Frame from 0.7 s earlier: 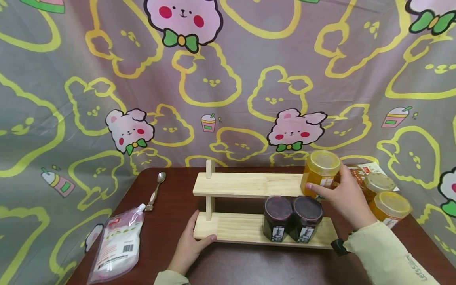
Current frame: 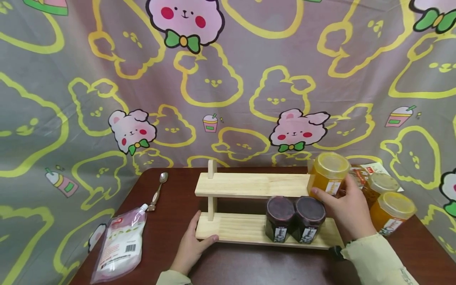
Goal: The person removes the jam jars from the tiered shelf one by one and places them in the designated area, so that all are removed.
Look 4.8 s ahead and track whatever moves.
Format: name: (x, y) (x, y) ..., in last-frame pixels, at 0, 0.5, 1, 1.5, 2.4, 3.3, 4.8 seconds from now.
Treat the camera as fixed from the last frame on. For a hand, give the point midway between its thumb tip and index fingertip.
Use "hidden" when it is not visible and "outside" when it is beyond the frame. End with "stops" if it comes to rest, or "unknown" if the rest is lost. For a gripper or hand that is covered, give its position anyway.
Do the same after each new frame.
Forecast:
yellow jam jar: (328, 177) (341, 182) (351, 186) (358, 191) (363, 205) (361, 212) (353, 211)
right hand: (323, 179) (334, 183) (344, 189) (352, 195) (358, 207) (356, 213) (349, 213)

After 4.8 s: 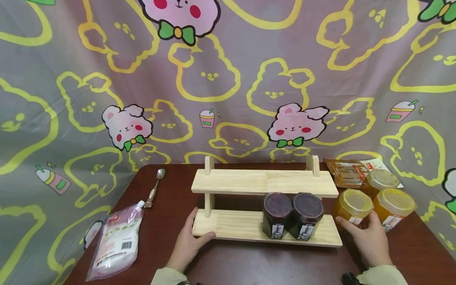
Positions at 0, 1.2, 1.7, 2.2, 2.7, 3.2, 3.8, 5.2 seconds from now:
yellow jam jar: (352, 208) (348, 191) (346, 188) stops
right hand: (348, 210) (344, 199) (342, 196) (341, 194) (342, 194) (345, 197) (348, 203) (351, 205)

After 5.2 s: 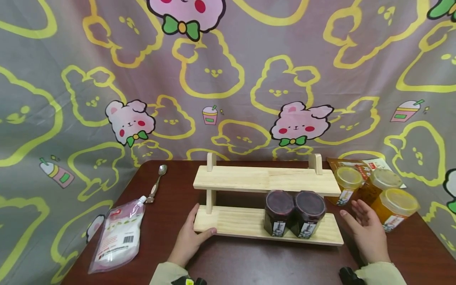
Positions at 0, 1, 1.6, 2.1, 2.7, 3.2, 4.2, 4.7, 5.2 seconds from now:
dark purple jam jar: (307, 214) (307, 214) (307, 214) (307, 214) (308, 214) (311, 215) (317, 217) (325, 221) (332, 225)
right hand: (353, 204) (340, 208) (329, 213) (317, 216) (303, 219) (306, 220) (313, 221) (320, 225) (328, 228)

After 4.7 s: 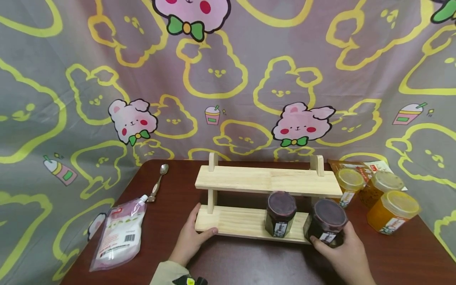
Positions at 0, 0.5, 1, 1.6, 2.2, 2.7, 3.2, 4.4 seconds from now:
dark purple jam jar: (326, 222) (333, 226) (335, 227) (337, 228) (345, 227) (350, 227) (356, 227) (368, 227)
right hand: (322, 227) (329, 230) (327, 227) (327, 227) (335, 228) (341, 228) (348, 227) (362, 227)

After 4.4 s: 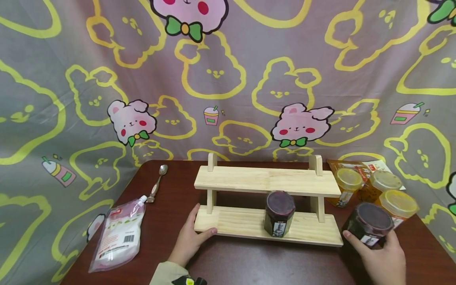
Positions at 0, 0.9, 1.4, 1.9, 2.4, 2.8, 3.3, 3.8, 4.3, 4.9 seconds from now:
dark purple jam jar: (367, 226) (361, 225) (357, 216) (355, 212) (355, 209) stops
right hand: (361, 226) (357, 225) (355, 217) (353, 213) (351, 211) (351, 209) (352, 208) (353, 210) (358, 215) (361, 226)

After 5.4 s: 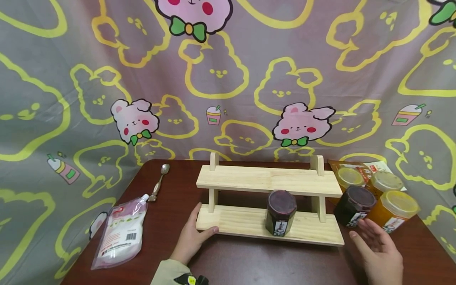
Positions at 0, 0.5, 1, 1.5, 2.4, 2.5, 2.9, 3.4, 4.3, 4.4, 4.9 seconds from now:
dark purple jam jar: (281, 213) (281, 213) (281, 213) (281, 213) (281, 213) (281, 213) (281, 213) (286, 214) (296, 217) (298, 218) (305, 220)
right hand: (359, 225) (341, 225) (324, 224) (304, 224) (281, 218) (278, 218) (277, 217) (281, 218) (290, 221) (291, 221) (297, 224)

